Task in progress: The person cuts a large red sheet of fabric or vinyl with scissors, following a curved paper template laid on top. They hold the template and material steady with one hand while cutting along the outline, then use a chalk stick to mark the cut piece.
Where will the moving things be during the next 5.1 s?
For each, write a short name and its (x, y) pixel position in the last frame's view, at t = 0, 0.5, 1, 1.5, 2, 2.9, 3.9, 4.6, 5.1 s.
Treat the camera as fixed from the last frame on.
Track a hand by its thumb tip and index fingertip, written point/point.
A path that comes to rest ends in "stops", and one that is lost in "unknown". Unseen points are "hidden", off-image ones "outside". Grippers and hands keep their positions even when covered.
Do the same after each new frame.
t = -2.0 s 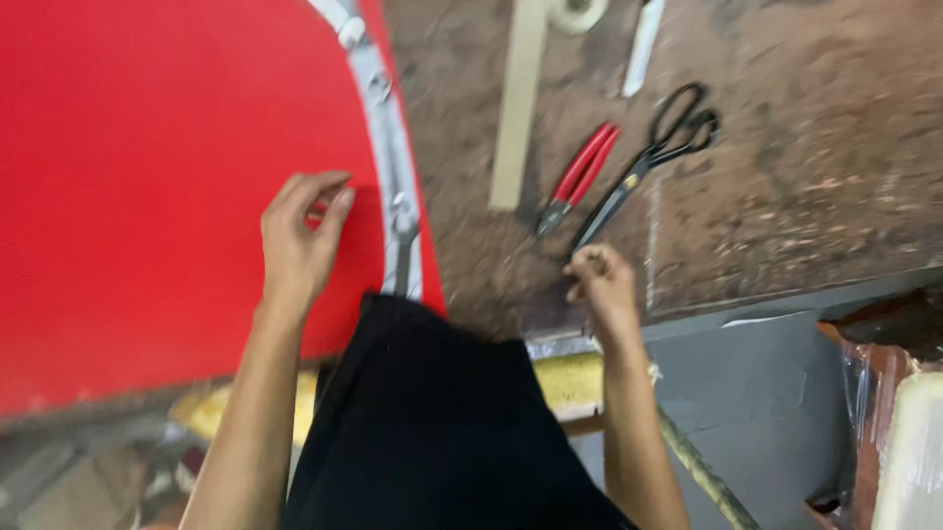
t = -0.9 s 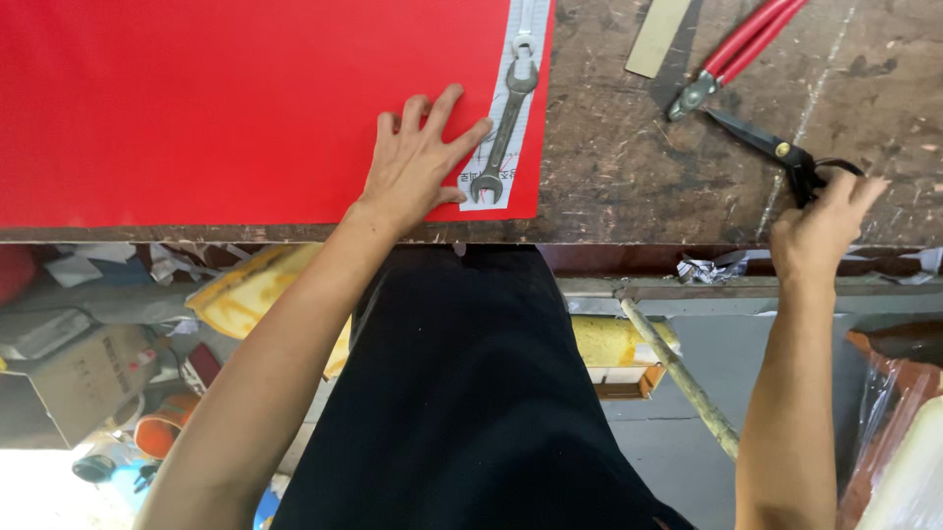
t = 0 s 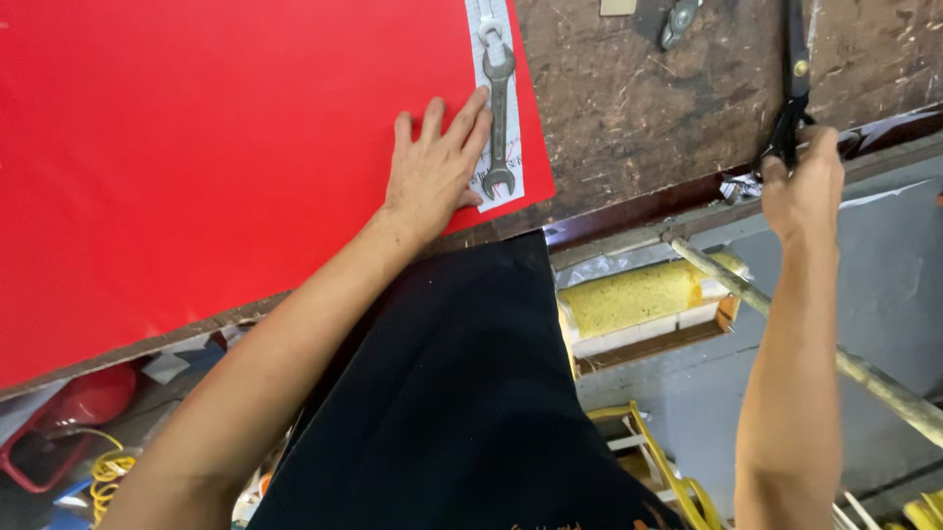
black tailor scissors: (797, 85) (572, 296) (535, 284) (537, 268) (543, 258) (548, 245) (543, 233) (545, 216) (545, 197)
left hand: (469, 207)/(481, 112) (470, 206)/(483, 114) (467, 204)/(482, 109) (470, 202)/(485, 109) (473, 202)/(491, 108) (493, 195)/(499, 107) (500, 147)/(514, 52) (490, 153)/(500, 43) (488, 157)/(491, 51)
right hand: (775, 166)/(801, 142) (564, 343)/(557, 327) (534, 334)/(531, 311) (533, 322)/(532, 298) (540, 313)/(539, 289) (544, 302)/(543, 280) (538, 285)/(536, 263) (540, 275)/(539, 254) (541, 259)/(538, 238)

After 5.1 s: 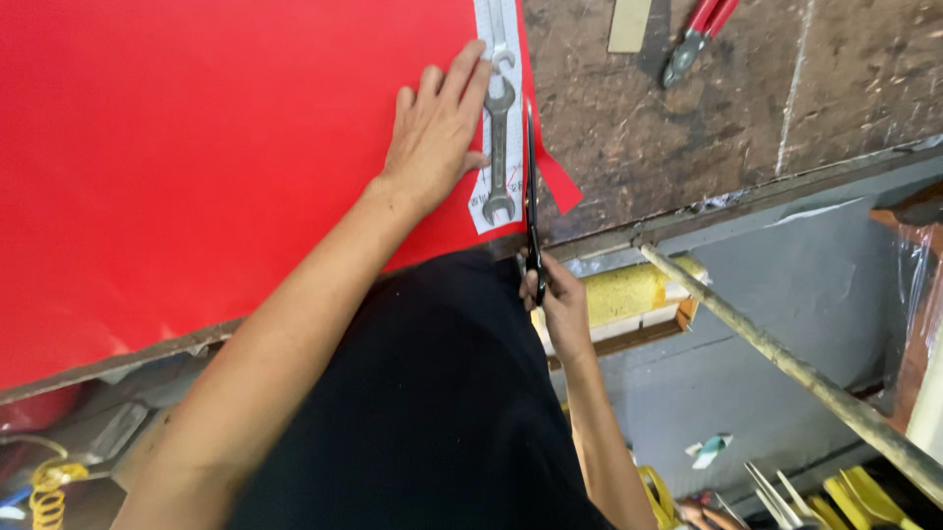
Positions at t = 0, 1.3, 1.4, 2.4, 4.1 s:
black tailor scissors: (532, 209) (542, 173) (542, 170) (545, 157) (547, 111)
left hand: (477, 169)/(485, 64) (481, 169)/(487, 62) (481, 168)/(487, 62) (486, 168)/(492, 67) (481, 25)/outside
right hand: (527, 272)/(524, 249) (537, 247)/(536, 223) (535, 243)/(535, 219) (540, 222)/(536, 202) (548, 185)/(542, 166)

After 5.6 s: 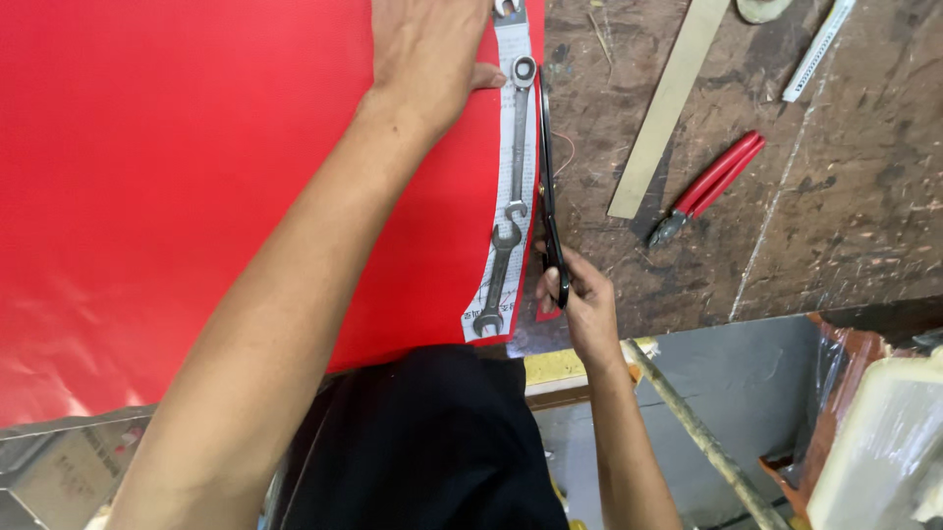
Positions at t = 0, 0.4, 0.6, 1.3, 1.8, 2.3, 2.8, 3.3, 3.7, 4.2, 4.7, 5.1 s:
black tailor scissors: (548, 194) (554, 182) (557, 168) (563, 151) (564, 120) (571, 101) (578, 81) (590, 48) (616, 22) (596, 97) (561, 180) (557, 163)
right hand: (545, 269)/(541, 245) (552, 260)/(545, 237) (555, 249)/(549, 227) (564, 231)/(559, 208) (569, 207)/(562, 186) (578, 186)/(571, 166) (589, 163)/(580, 147) (616, 130)/(603, 119) (652, 100)/(639, 84) (623, 185)/(601, 171) (576, 255)/(560, 233) (564, 243)/(551, 221)

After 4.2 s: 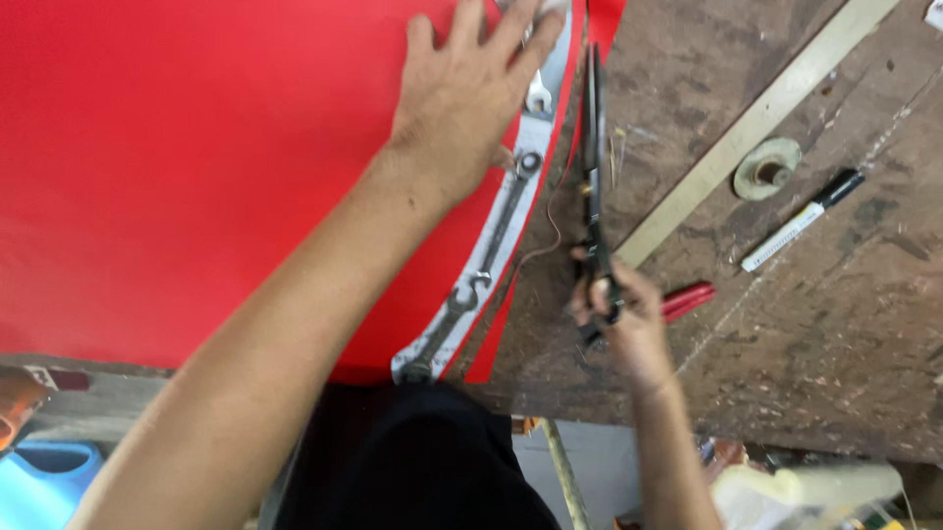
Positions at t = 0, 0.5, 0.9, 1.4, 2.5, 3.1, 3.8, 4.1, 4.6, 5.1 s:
black tailor scissors: (594, 191) (536, 250) (537, 234) (546, 220) (560, 192) (578, 167) (622, 141) (646, 127) (655, 115) (671, 96)
left hand: (500, 165)/(555, 5) (495, 158)/(548, 11) (494, 161)/outside (497, 162)/outside (498, 171)/(554, 1) (492, 170)/(551, 9) (471, 145)/(547, 14) (474, 135)/(548, 11) (497, 67)/outside (498, 74)/outside
right hand: (591, 283)/(574, 257) (526, 328)/(517, 297) (520, 313)/(513, 284) (526, 299)/(523, 270) (543, 273)/(538, 247) (567, 255)/(561, 230) (639, 238)/(628, 212) (682, 210)/(662, 189) (697, 203)/(679, 174) (743, 181)/(711, 146)

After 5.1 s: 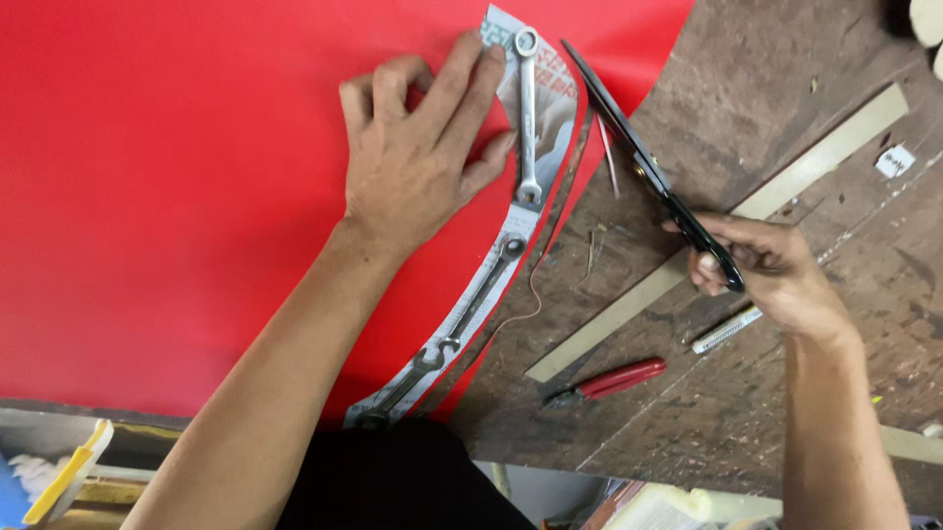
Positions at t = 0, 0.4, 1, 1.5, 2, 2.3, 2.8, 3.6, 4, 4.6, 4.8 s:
black tailor scissors: (651, 171) (675, 142) (682, 107) (676, 88) (691, 135) (753, 213) (710, 129) (683, 83) (687, 77) (726, 270) (671, 345)
left hand: (492, 142)/(483, 60) (499, 141)/(487, 62) (508, 138)/(493, 58) (517, 132)/(493, 59) (515, 128)/(497, 52) (503, 124)/(499, 46) (566, 219)/(591, 150) (567, 216)/(595, 147) (566, 209)/(597, 144) (580, 184)/(624, 112) (573, 288)/(611, 266)
right hand: (705, 263)/(681, 225) (773, 233)/(732, 181) (778, 186)/(739, 141) (772, 166)/(735, 116) (769, 224)/(739, 178) (798, 302)/(763, 259) (796, 207)/(765, 153) (771, 162)/(744, 111) (775, 154)/(750, 106) (720, 366)/(697, 328) (662, 438)/(636, 389)

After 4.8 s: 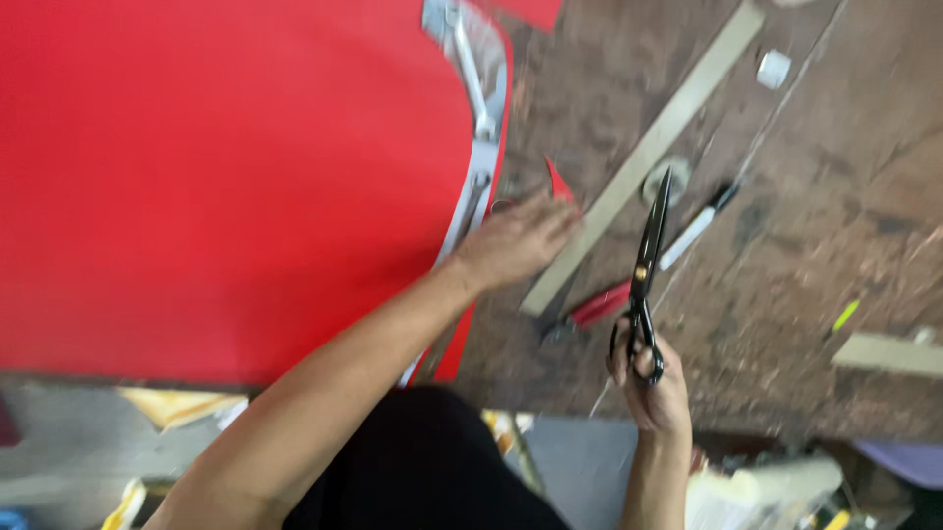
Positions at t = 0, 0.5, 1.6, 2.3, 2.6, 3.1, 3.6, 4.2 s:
black tailor scissors: (642, 280) (575, 307) (365, 435) (356, 413) (357, 411) (356, 401) (354, 405) (351, 423)
thin red offcut strip: (461, 331) (305, 360) hidden hidden hidden hidden hidden hidden
left hand: (547, 244)/(576, 219) (214, 407)/(209, 421) (328, 355)/(348, 318) (324, 360)/(344, 319) (326, 361)/(344, 321) (325, 361)/(346, 320) (324, 365)/(343, 324) (324, 367)/(346, 331)
right hand: (649, 360)/(623, 328) (582, 382)/(556, 350) (352, 498)/(353, 469) (338, 474)/(348, 440) (340, 470)/(349, 437) (336, 462)/(348, 429) (332, 465)/(344, 432) (333, 486)/(342, 451)

